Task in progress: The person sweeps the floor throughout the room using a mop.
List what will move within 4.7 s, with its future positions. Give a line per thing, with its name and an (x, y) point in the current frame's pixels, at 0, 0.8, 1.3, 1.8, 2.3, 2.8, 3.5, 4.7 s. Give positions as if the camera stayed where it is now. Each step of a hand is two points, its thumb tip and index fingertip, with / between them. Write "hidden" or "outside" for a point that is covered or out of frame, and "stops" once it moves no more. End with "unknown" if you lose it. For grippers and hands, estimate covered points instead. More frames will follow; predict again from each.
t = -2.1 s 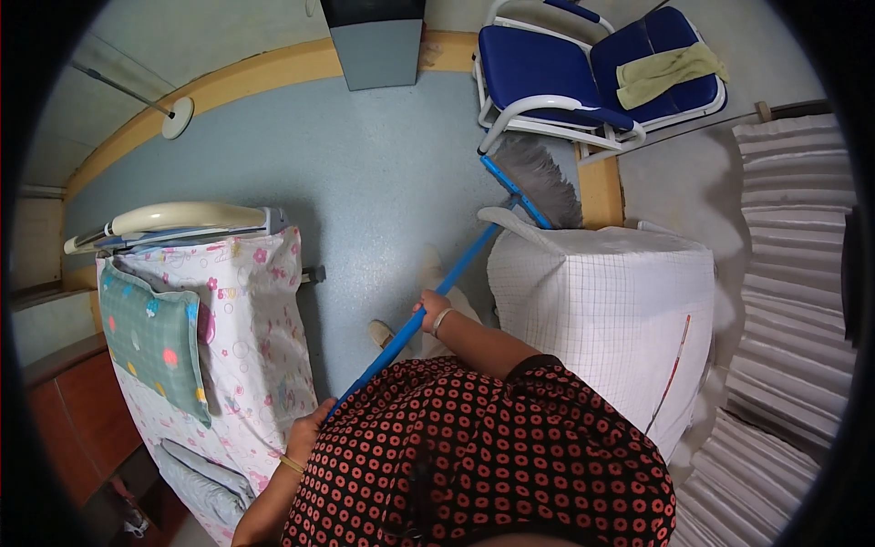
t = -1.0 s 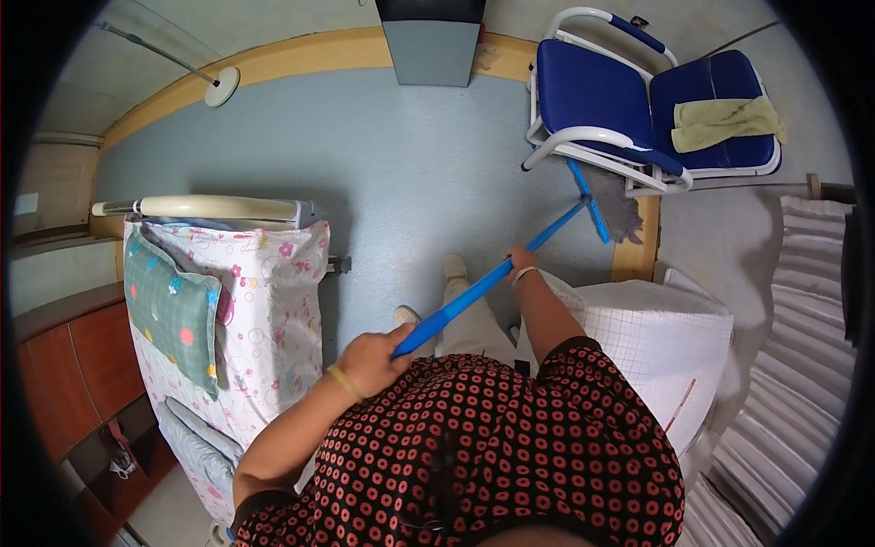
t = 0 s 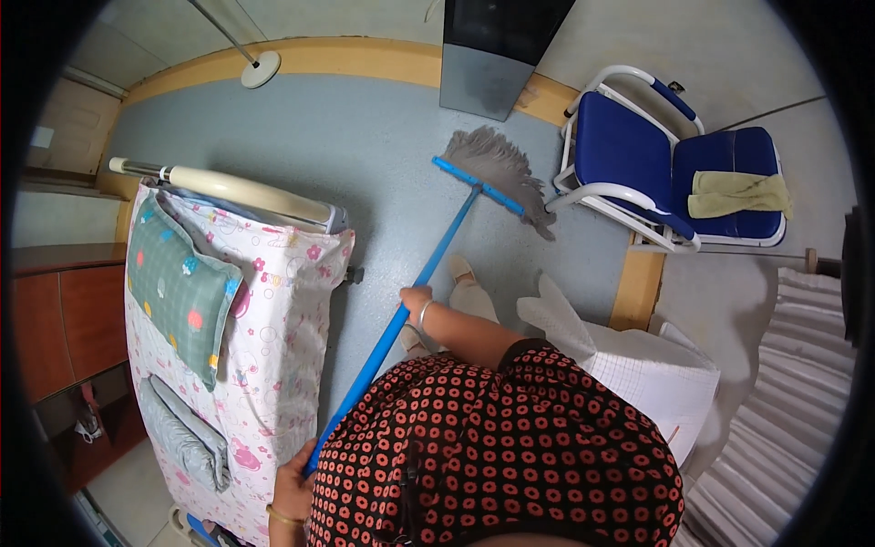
blue-handled mop with gray strings: (432, 265) (457, 208) (374, 196) (354, 110) (328, 75) (282, 77) (265, 71) (292, 58)
left hand: (327, 470)/(318, 444) (364, 441)/(345, 417) (375, 387)/(374, 376) (329, 230)/(320, 223) (279, 157)/(277, 159) (239, 131)/(237, 142) (264, 100)/(255, 114) (212, 133)/(208, 129)
right hand: (401, 292)/(402, 292) (427, 255)/(424, 259) (362, 249)/(363, 249) (352, 150)/(354, 151) (338, 113)/(340, 114) (293, 117)/(295, 118) (278, 104)/(281, 105) (308, 100)/(309, 99)

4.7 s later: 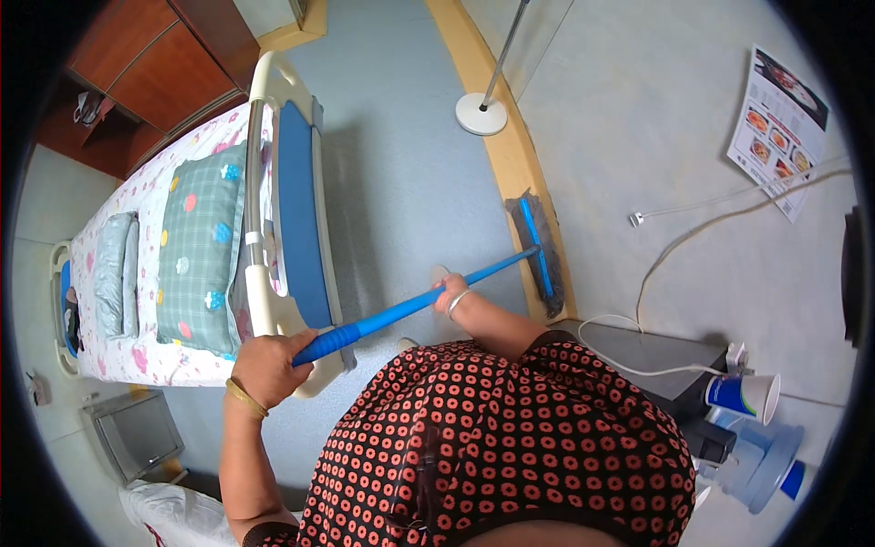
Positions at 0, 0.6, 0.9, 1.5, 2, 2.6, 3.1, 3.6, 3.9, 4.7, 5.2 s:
blue-handled mop with gray strings: (472, 279) (434, 191) (385, 192) (385, 115) (404, 49) (420, 15) (377, 42) (369, 76) (371, 36) (345, 11) (299, 40)
left hand: (307, 365)/(312, 335) (320, 349)/(305, 316) (372, 364)/(344, 351) (339, 212)/(325, 209) (365, 77)/(355, 72) (393, 20)/(381, 22) (369, 50)/(349, 56) (358, 97)/(335, 99) (357, 46)/(342, 49) (340, 2)/(327, 10) outside/(288, 2)
right hand: (445, 277)/(446, 278) (400, 227)/(399, 227) (356, 249)/(357, 250) (366, 153)/(368, 156) (391, 81)/(392, 83) (412, 50)/(413, 50) (368, 82)/(370, 82) (362, 122)/(363, 124) (367, 73)/(368, 75) (344, 42)/(344, 45) (302, 73)/(303, 76)

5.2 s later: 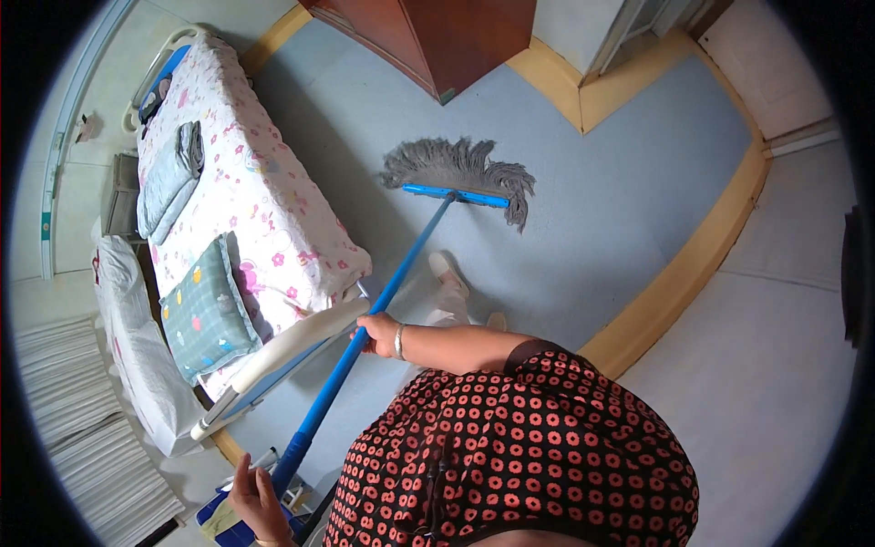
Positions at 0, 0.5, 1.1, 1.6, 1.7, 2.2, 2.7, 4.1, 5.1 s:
blue-handled mop with gray strings: (388, 293) (429, 150) (474, 101) (496, 80) (503, 82) (531, 153) (396, 216) (314, 30) (253, 27)
left hand: (259, 470)/(248, 456) (336, 237)/(327, 222) (404, 167)/(398, 152) (416, 96)/(405, 82) (421, 89)/(412, 73) (428, 153)/(422, 140) (309, 433)/(290, 406) (369, 47)/(381, 57) (273, 77)/(281, 83)
right hand: (357, 322)/(357, 322) (418, 178)/(418, 180) (462, 127)/(464, 131) (500, 101)/(504, 103) (510, 101)/(515, 103) (548, 170)/(548, 170) (409, 262)/(412, 264) (378, 28)/(385, 38) (279, 37)/(283, 36)

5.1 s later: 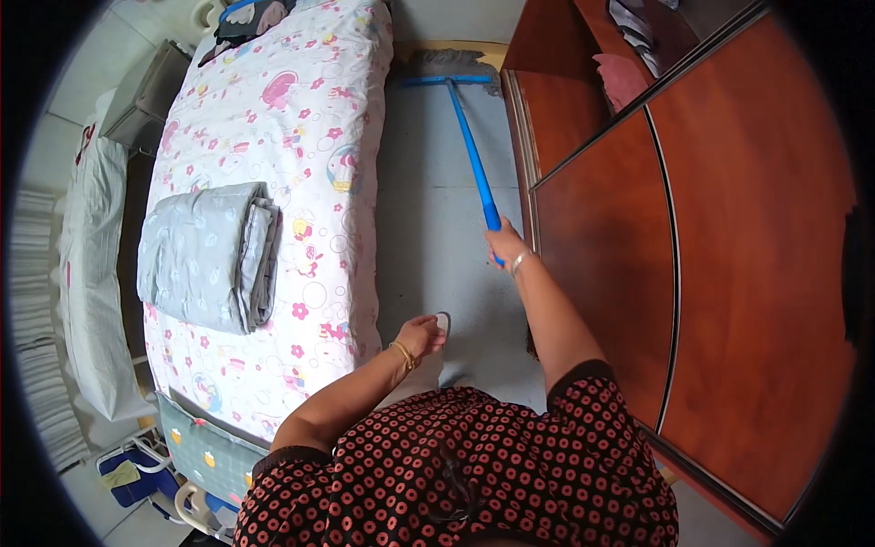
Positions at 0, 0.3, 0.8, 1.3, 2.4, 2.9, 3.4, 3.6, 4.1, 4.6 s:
blue-handled mop with gray strings: (469, 144) (483, 210) (495, 279) (490, 149) (462, 118) (478, 222) (470, 327) (453, 346) (460, 398) (523, 480)
left hand: (440, 322)/(438, 317) (471, 326)/(480, 325) (524, 375)/(517, 370) (517, 223)/(515, 225) (482, 172)/(468, 164) (501, 267)/(483, 256) (497, 348)/(486, 346) (481, 359)/(460, 354) (478, 388)/(458, 381) (530, 446)/(514, 444)
right hand: (490, 237)/(493, 232) (528, 361)/(536, 336) (543, 449)/(555, 423) (529, 269)/(530, 255) (489, 229)/(499, 206) (542, 375)/(545, 334) (587, 459)/(578, 427) (603, 485)/(593, 455) (607, 525)/(620, 504) outside/(652, 544)

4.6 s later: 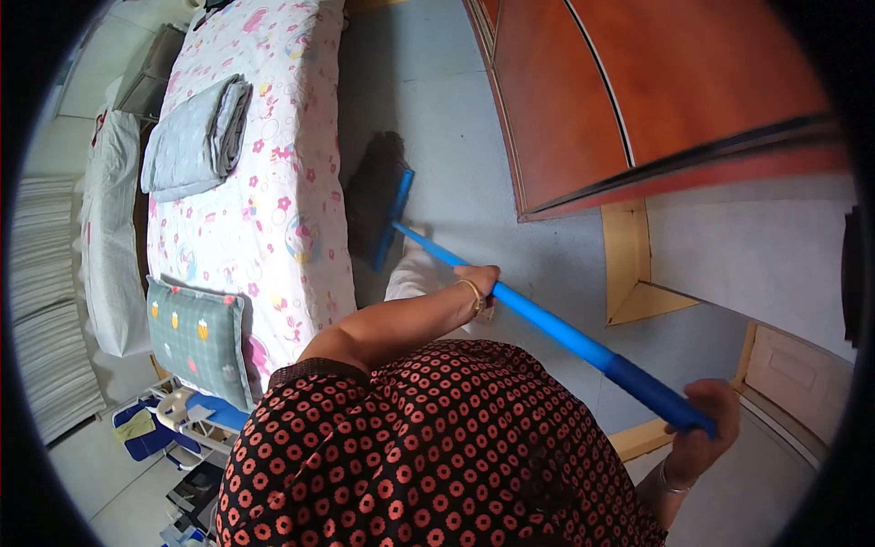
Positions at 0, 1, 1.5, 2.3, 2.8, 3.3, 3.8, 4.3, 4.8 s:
blue-handled mop with gray strings: (457, 263) (357, 432) (462, 497) (501, 430) (560, 384) (592, 413) (589, 466) (592, 467) (652, 462)
left hand: (494, 268)/(478, 272) outside outside outside (410, 504)/(408, 485) (477, 498)/(495, 473) (586, 465)/(605, 456) (646, 465)/(657, 458) (685, 463)/(696, 456)
right hand: (698, 428)/(701, 384) (372, 353)/(374, 351) (481, 412)/(483, 412) (450, 382)/(448, 381) (518, 353)/(519, 353) (552, 373)/(549, 369) (562, 422)/(560, 419) (567, 442)/(566, 440) (626, 422)/(622, 424)

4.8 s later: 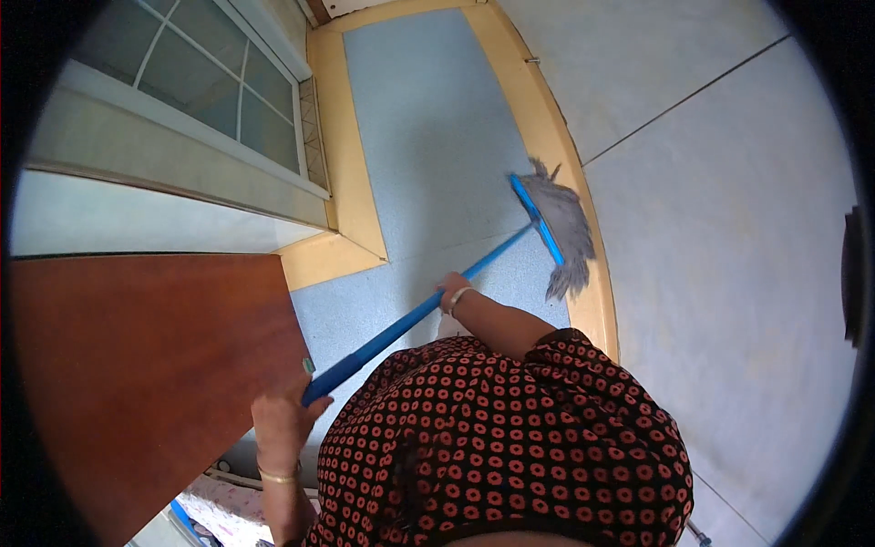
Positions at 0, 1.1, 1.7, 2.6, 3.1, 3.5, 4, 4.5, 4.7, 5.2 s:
blue-handled mop with gray strings: (468, 273) (416, 158) (470, 63) outside outside (393, 26) (384, 19) outside outside (354, 12)
left hand: (330, 401)/(311, 391) (301, 300)/(298, 279) (357, 71)/(345, 65) (416, 3)/(409, 11) outside/(398, 5) (355, 42)/(342, 56) (336, 36)/(322, 40) outside outside (345, 37)/(324, 40)
right hand: (439, 292)/(445, 294) (392, 196)/(391, 198) (457, 104)/(455, 108) (420, 16)/(420, 18) (415, 19)/(415, 23) (387, 73)/(388, 76) (386, 64)/(387, 65) (384, 21)/(385, 20) (357, 25)/(358, 23) (363, 58)/(364, 60)

